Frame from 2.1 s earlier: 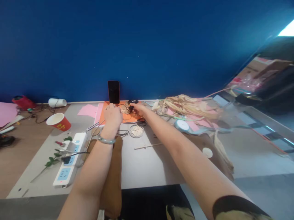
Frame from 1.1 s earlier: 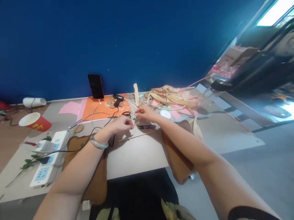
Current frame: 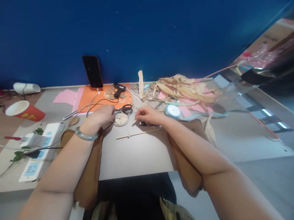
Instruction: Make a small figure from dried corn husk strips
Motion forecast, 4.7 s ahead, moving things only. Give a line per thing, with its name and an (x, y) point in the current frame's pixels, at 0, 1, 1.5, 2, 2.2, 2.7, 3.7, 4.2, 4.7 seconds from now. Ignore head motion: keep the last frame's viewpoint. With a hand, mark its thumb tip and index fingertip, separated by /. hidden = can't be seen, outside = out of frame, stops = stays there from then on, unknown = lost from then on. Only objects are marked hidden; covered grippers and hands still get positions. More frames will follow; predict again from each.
black-handled scissors: (124, 110) (124, 110) (124, 110) (124, 110) (124, 110) (129, 109) (129, 103) (136, 100) (136, 100)
small thin corn husk piece: (134, 123) (134, 119) (135, 116) (134, 115) (134, 113) (134, 114) (134, 108) (135, 104) (135, 105)
left hand: (112, 115)/(112, 114) (119, 109)/(118, 111) (117, 107)/(118, 109) (127, 112)/(122, 114) (128, 122)/(124, 123) (126, 110)/(127, 111) (128, 104)/(129, 102) (132, 104)/(132, 103) (135, 106)/(134, 107)
right hand: (136, 118)/(137, 119) (136, 115)/(137, 116) (136, 113)/(138, 113) (135, 112)/(137, 113) (136, 109)/(138, 111) (135, 111)/(136, 112) (136, 108)/(137, 109) (137, 104)/(137, 105) (138, 104)/(136, 103)

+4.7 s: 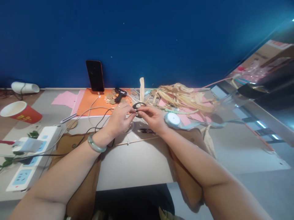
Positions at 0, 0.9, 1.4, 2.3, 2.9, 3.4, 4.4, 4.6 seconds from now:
black-handled scissors: (137, 107) (134, 109) (146, 109) (157, 97) (145, 109) (173, 83) (146, 95) (147, 94)
left hand: (136, 113)/(135, 114) (134, 110)/(131, 111) (133, 114)/(135, 114) (131, 118)/(128, 119) (126, 120)/(126, 119) (134, 129)/(132, 120) (132, 135)/(132, 125) (131, 136)/(131, 127)
right hand: (139, 112)/(138, 110) (137, 115)/(141, 115) (141, 111)/(141, 115) (145, 106)/(147, 109) (143, 111)/(147, 114) (168, 93)/(170, 95) (147, 101)/(150, 104) (149, 101)/(151, 103)

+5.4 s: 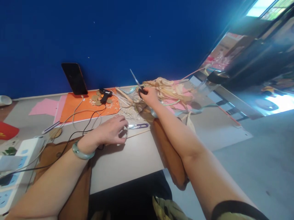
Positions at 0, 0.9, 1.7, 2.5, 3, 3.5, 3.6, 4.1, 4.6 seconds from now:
black-handled scissors: (139, 85) (134, 90) (131, 102) (129, 98) (138, 87) (123, 99) (123, 98) (120, 104) (124, 96)
wide dried corn husk strip: (124, 96) (124, 96) (126, 92) (104, 99) (98, 93) (104, 88) (104, 88) (98, 94) (112, 108)
small round dish of husk bits: (122, 133) (114, 134) (112, 135) stops
left hand: (123, 136)/(126, 128) (118, 135)/(118, 127) (120, 120)/(119, 121) (101, 97)/(98, 101) (99, 97)/(101, 95) (112, 109)/(119, 99) (112, 109)/(118, 99) (118, 110)/(121, 106) (121, 107)/(120, 109)
right hand: (139, 92)/(141, 95) (137, 97)/(139, 99) (130, 104)/(131, 105) (127, 109)/(128, 107) (131, 95)/(132, 95) (119, 112)/(123, 112) (121, 110)/(124, 110) (126, 110)/(127, 111) (124, 104)/(127, 108)

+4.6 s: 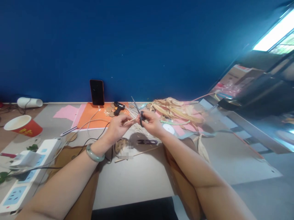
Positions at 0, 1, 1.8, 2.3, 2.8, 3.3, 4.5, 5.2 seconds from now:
black-handled scissors: (139, 112) (137, 114) (134, 118) (134, 118) (145, 105) (146, 106) (142, 109) (142, 107)
wide dried corn husk strip: (126, 121) (116, 126) (114, 131) (113, 132) (114, 126) (127, 105) (139, 113) (139, 115)
left hand: (135, 122)/(132, 123) (124, 110)/(122, 110) (126, 112)/(123, 116) (126, 113)/(124, 116) (120, 109)/(118, 110) (112, 105)/(105, 106) (131, 132)/(129, 134) (118, 143)/(119, 142)
right hand: (138, 119)/(140, 123) (138, 122)/(143, 119) (135, 127)/(143, 123) (138, 126)/(146, 124) (141, 111)/(147, 116) (141, 116)/(147, 116) (137, 118)/(145, 116) (138, 117)/(146, 116)

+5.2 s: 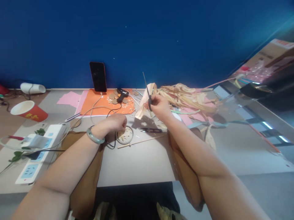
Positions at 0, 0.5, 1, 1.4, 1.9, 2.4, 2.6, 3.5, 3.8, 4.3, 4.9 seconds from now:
black-handled scissors: (148, 94) (147, 94) (145, 97) (142, 99) (143, 99) (146, 100) (145, 104) (143, 113) stops
wide dried corn husk strip: (144, 101) (143, 103) (142, 104) (140, 107) (140, 107) (134, 99) (123, 90) (133, 97) (135, 99) (134, 100) (133, 102)
left hand: (122, 130)/(123, 130) (131, 122)/(130, 123) (136, 116)/(132, 116) (138, 117)/(134, 117) (138, 118)/(133, 115) (132, 110)/(129, 108) (124, 103)/(121, 102) (130, 109)/(126, 108) (132, 111)/(127, 110) (132, 111)/(125, 106) (130, 113)/(130, 101)
right hand: (142, 105)/(151, 104) (141, 106)/(150, 104) (140, 108)/(148, 106) (138, 111)/(146, 109) (138, 111)/(146, 108) (143, 111)/(152, 107) (147, 116)/(155, 111) (146, 122)/(154, 116) stops

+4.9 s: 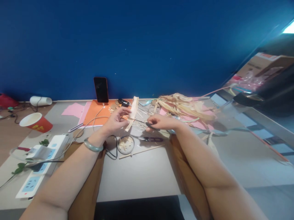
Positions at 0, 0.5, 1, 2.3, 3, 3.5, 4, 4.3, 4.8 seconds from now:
black-handled scissors: (143, 122) (144, 123) (147, 127) (140, 124) (138, 125) (135, 124) (137, 119) (136, 118) (145, 111)
wide dried corn husk strip: (133, 112) (133, 114) (130, 121) (128, 138) (129, 134) (128, 133) (133, 126) (136, 118) (137, 115)
left hand: (130, 123)/(130, 112) (129, 125)/(134, 116) (125, 131)/(132, 122) (125, 137)/(136, 134) (129, 134)/(137, 128) (127, 132)/(135, 127) (133, 126)/(135, 119) (138, 125)/(138, 119) (133, 115)/(134, 113)
right hand: (146, 130)/(155, 126) (146, 131)/(156, 126) (153, 133)/(160, 127) (140, 135)/(148, 129) (138, 135)/(147, 129) (135, 131)/(145, 128) (135, 130)/(144, 126) (135, 126)/(145, 125) (139, 122)/(148, 120)

